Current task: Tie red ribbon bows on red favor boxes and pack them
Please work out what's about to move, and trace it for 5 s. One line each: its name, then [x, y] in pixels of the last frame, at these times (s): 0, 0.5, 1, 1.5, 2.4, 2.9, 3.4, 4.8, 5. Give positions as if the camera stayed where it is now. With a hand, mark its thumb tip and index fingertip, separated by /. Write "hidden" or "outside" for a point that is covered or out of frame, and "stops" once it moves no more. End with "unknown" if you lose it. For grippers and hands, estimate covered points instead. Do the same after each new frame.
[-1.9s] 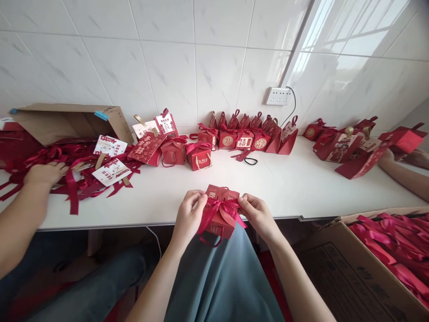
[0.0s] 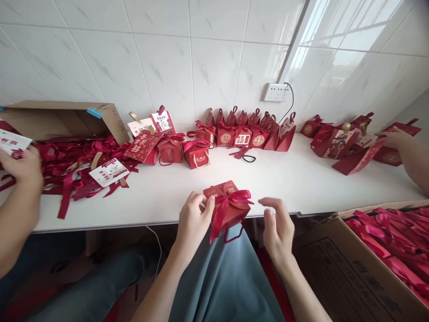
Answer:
red favor box with satin bow and red cord handle: [226, 206] [228, 205] [229, 205] [231, 203] [256, 217] [256, 218] [258, 222] [296, 233] [337, 244]
left hand: [212, 197]/[206, 211] [213, 196]/[208, 209] [214, 191]/[210, 204] [226, 210]/[223, 217] [276, 271]/[255, 255] [268, 265]/[260, 233] [224, 226]/[196, 177] [272, 233]/[281, 235] [250, 189]/[247, 195]
right hand: [261, 221]/[249, 217] [250, 203]/[260, 221] [253, 227]/[251, 196] [230, 223]/[250, 179] [253, 224]/[282, 188] [256, 225]/[285, 190] [257, 228]/[296, 192] [285, 245]/[342, 208] unknown

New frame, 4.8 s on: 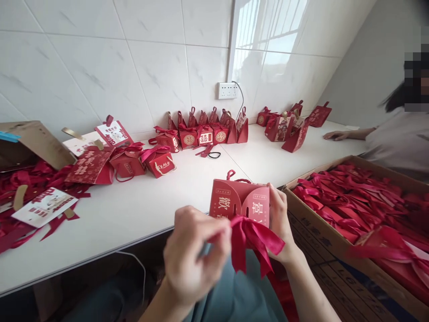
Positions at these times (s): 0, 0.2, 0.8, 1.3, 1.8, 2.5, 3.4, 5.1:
red favor box with satin bow and red cord handle: [241, 215] [272, 214] [357, 210] [348, 212] [337, 216] [364, 243] hidden outside
left hand: [219, 222]/[224, 222] [211, 186]/[210, 192] [233, 189]/[233, 189] [273, 221]/[261, 186] [244, 186]/[242, 178] [322, 217]/[318, 202] [280, 183]/[276, 187] [246, 189]/[244, 177]

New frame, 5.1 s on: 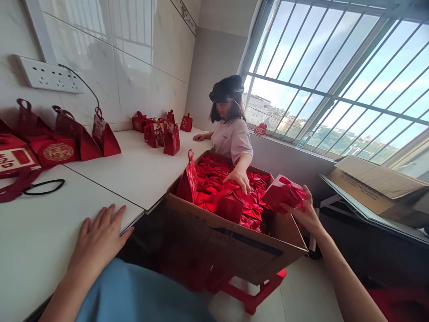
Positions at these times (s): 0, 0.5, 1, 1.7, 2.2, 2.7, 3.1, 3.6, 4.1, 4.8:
red favor box with satin bow and red cord handle: [283, 195] [284, 216] [272, 218] hidden hidden hidden hidden hidden hidden hidden
left hand: [127, 223]/[121, 208] [127, 224]/[121, 207] [128, 224]/[121, 207] [128, 223]/[123, 208] [129, 237]/[129, 218] outside unknown
right hand: [283, 205]/[290, 194] [287, 225]/[289, 199] [279, 231]/[273, 212] unknown

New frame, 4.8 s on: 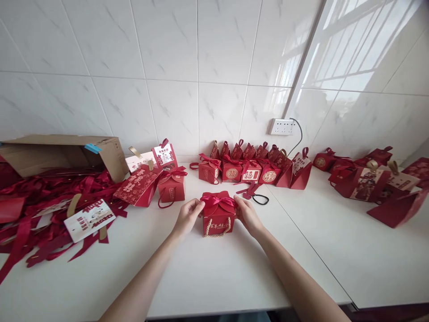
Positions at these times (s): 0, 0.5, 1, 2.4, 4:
left hand: [206, 201]/[199, 211] [206, 201]/[200, 211] [203, 201]/[198, 211] [197, 199]/[194, 209] [192, 195]/[188, 201]
right hand: [233, 193]/[233, 206] [232, 198]/[236, 203] [235, 195]/[238, 203] [242, 193]/[246, 198] [248, 189]/[251, 194]

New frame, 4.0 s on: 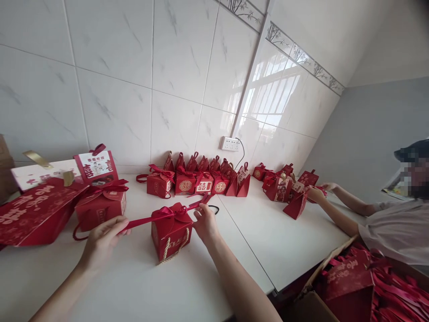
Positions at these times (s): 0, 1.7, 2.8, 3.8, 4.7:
red favor box with ribbon and gold rope handle: [172, 233] [180, 227] [179, 228] [175, 229] [168, 232]
left hand: [131, 218]/[126, 227] [111, 216]/[106, 215] [99, 214]/[92, 216] [84, 214]/[76, 216] [67, 217]/[62, 220]
right hand: [200, 204]/[203, 208] [213, 198]/[216, 205] [221, 197]/[223, 202] [228, 197]/[229, 203] [233, 194]/[233, 199]

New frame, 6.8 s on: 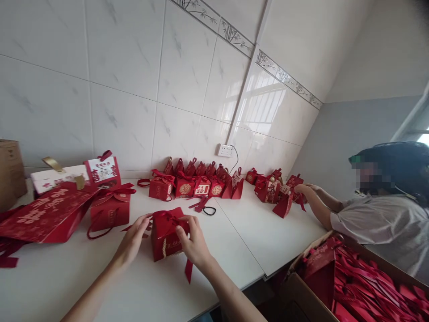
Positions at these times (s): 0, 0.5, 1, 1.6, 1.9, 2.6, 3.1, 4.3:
red favor box with ribbon and gold rope handle: [168, 234] [171, 263] [181, 291] [178, 299] [176, 301] [177, 297] stops
right hand: [177, 227]/[176, 222] [185, 264]/[178, 256] [191, 279]/[186, 271] [193, 278]/[188, 287] [183, 269]/[177, 276] [182, 273]/[183, 270] [188, 269]/[190, 271] [194, 281]/[193, 278]

